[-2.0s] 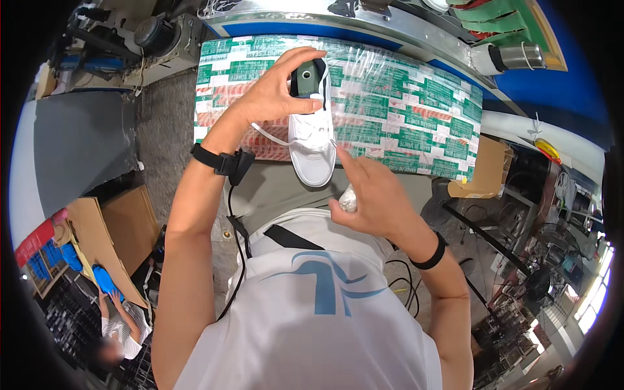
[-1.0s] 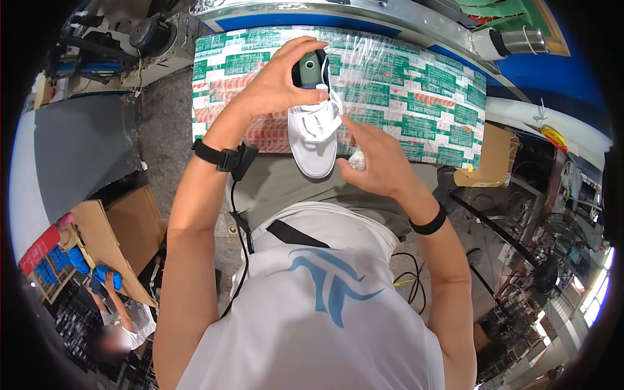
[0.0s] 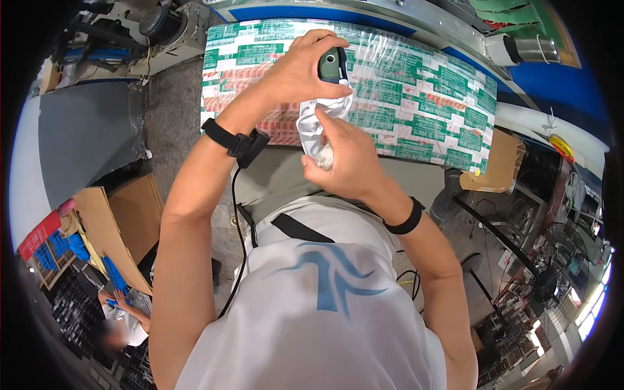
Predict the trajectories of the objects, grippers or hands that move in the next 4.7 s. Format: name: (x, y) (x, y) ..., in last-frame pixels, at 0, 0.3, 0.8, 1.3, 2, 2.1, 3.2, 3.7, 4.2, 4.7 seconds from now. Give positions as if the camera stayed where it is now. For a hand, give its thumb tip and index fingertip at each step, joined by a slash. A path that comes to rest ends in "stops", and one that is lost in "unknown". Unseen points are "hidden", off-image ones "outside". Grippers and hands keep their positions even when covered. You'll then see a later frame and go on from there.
white sneaker on green last: (325, 107) (329, 110) (330, 112) (329, 114) (329, 114) (328, 115) (303, 107) outside outside outside
lace hook tool with white wrapped handle: (325, 156) (338, 170) (326, 166) (350, 176) (333, 175) (329, 174) (327, 164) (386, 107) (377, 114) (372, 113)
left hand: (343, 92)/(348, 46) (343, 98)/(348, 51) (346, 99)/(351, 52) (343, 99)/(349, 53) (344, 99)/(352, 51) (345, 99)/(352, 52) (285, 97)/(275, 78) outside outside outside
right hand: (309, 164)/(322, 110) (319, 174)/(333, 119) (312, 169)/(325, 118) (335, 175)/(344, 119) (324, 172)/(332, 119) (318, 175)/(326, 121) (314, 164)/(330, 118) (374, 102)/(389, 78) (368, 109)/(379, 91) (363, 108)/(376, 100)

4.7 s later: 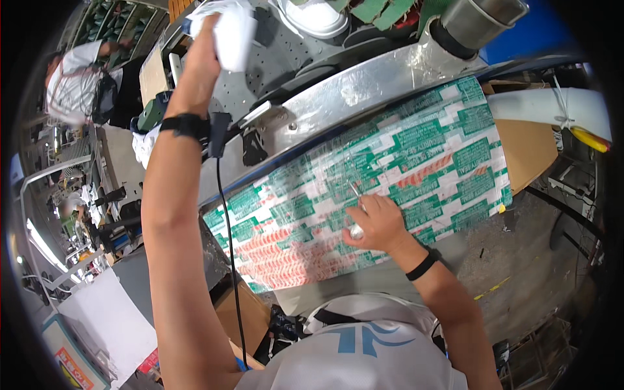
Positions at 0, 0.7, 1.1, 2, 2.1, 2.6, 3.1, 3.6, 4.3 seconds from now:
white sneaker on green last: (229, 29) (302, 245) (301, 247) (302, 251) (301, 250) (306, 247) (302, 257) (298, 268) (307, 257)
lace hook tool with white wrapped handle: (357, 230) (368, 213) (320, 301) (322, 299) (317, 294) (336, 313) (334, 293) (332, 287) (338, 290)
left hand: (216, 13)/(226, 11) (312, 251)/(259, 232) (259, 246)/(258, 236) (294, 241)/(276, 193) (294, 246)/(278, 195) (285, 244)/(280, 243) (293, 283)/(298, 290) (289, 245)/(258, 226) (299, 239)/(278, 206)
right hand: (348, 228)/(354, 215) (357, 212)/(355, 184) (316, 291)/(295, 270) (317, 296)/(296, 269) (309, 292)/(291, 263) (330, 314)/(310, 285) (326, 292)/(305, 260) (325, 288)/(306, 256) (329, 293)/(312, 261)

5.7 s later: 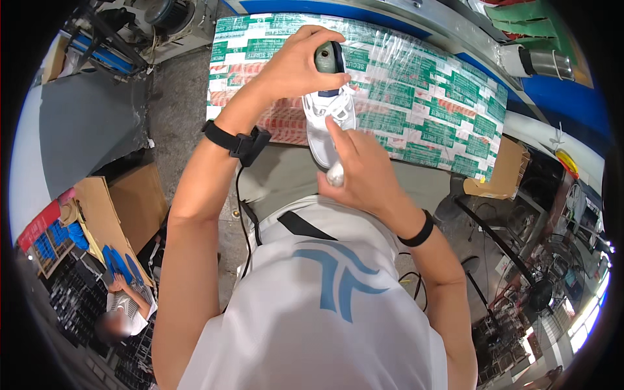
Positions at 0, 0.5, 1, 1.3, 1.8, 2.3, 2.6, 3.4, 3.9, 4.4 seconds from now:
white sneaker on green last: (330, 105) (331, 107) (335, 105) (337, 107) (339, 106) (314, 90) (293, 85) hidden hidden hidden
lace hook tool with white wrapped handle: (335, 174) (338, 185) (357, 161) (352, 176) (344, 170) (352, 151) (329, 155) (383, 123) stops
left hand: (343, 80)/(343, 43) (340, 79)/(342, 42) (338, 79)/(341, 40) (338, 79)/(339, 40) (339, 79)/(342, 40) (276, 77)/(263, 44) (277, 89)/(262, 78) outside outside outside
right hand: (322, 178)/(329, 119) (325, 190)/(330, 129) (338, 164)/(354, 113) (338, 174)/(353, 121) (332, 169)/(347, 116) (332, 154)/(352, 109) (317, 155)/(326, 120) (374, 116)/(384, 98) stops

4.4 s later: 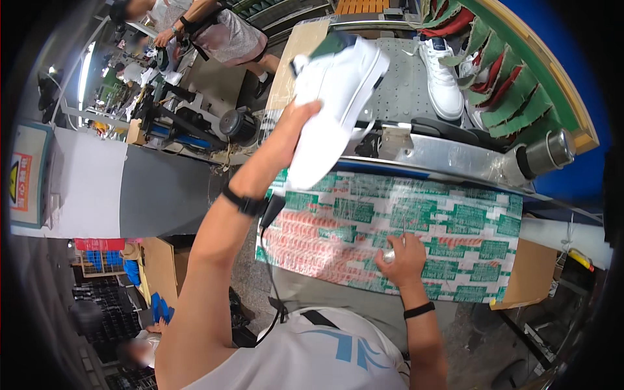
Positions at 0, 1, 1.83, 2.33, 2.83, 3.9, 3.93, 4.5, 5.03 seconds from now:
white sneaker on green last: (331, 105) (334, 243) (338, 246) (330, 248) (335, 250) stops
lace hook tool with white wrapped handle: (389, 255) (336, 285) (325, 314) (333, 282) (365, 324) (347, 322) (347, 321) (350, 293) (351, 330)
left hand: (321, 106)/(332, 99) (330, 230)/(317, 187) (337, 237)/(334, 182) (327, 235)/(320, 183) (337, 234)/(330, 184) (345, 234)/(337, 187) stops
right hand: (382, 252)/(390, 240) (334, 280)/(328, 246) (313, 319)/(318, 283) (325, 282)/(326, 245) (355, 326)/(366, 289) (339, 320)/(347, 282) (339, 320)/(347, 281) (340, 295)/(347, 256) (341, 329)/(350, 290)

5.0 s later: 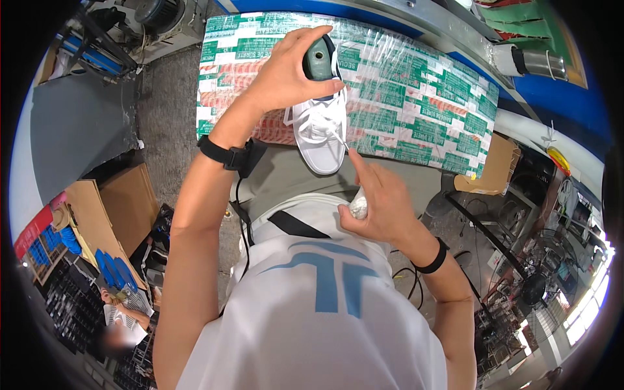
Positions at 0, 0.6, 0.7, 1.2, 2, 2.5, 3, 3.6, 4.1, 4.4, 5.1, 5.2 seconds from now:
white sneaker on green last: (320, 107) (319, 103) (319, 103) (317, 105) (316, 106) (315, 105) (313, 104) (259, 70) outside outside stops
lace hook tool with white wrapped handle: (359, 204) (318, 168) (329, 168) (324, 172) (325, 173) (340, 170) (343, 186) (348, 116) (371, 111) (371, 115) (372, 111) (371, 109)
right hand: (342, 207)/(351, 149) (306, 168)/(314, 111) (309, 175)/(319, 114) (314, 172)/(314, 120) (314, 173)/(317, 119) (328, 174)/(332, 116) (325, 186)/(341, 128) (332, 116)/(344, 82) (362, 108)/(373, 87) (362, 109)/(371, 93) (364, 107)/(374, 95) (362, 104)/(373, 91)

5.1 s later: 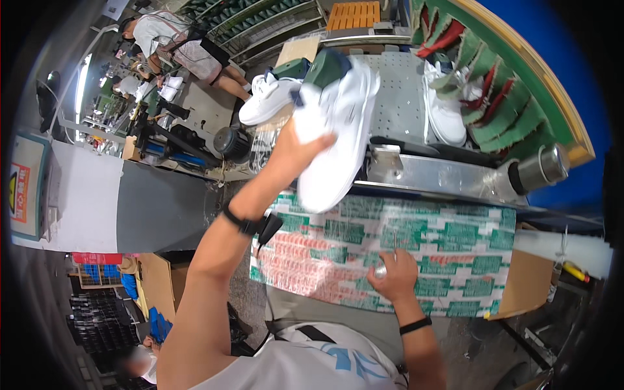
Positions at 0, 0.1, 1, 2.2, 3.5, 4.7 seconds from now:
white sneaker on green last: (333, 132) (315, 196) (321, 275) (324, 279) (328, 278) (331, 277)
lace hook tool with white wrapped handle: (380, 271) (380, 269) (325, 307) (355, 357) (345, 329) (327, 318)
left hand: (331, 138)/(325, 119) (318, 207)/(303, 176) (330, 263)/(342, 214) (332, 255)/(340, 223) (340, 256)/(346, 222) (347, 253)/(351, 219)
right hand: (374, 268)/(383, 257) (373, 265)/(382, 254) (323, 301)/(324, 268) (345, 356)/(356, 317) (337, 326)/(347, 291) (323, 313)/(328, 280)

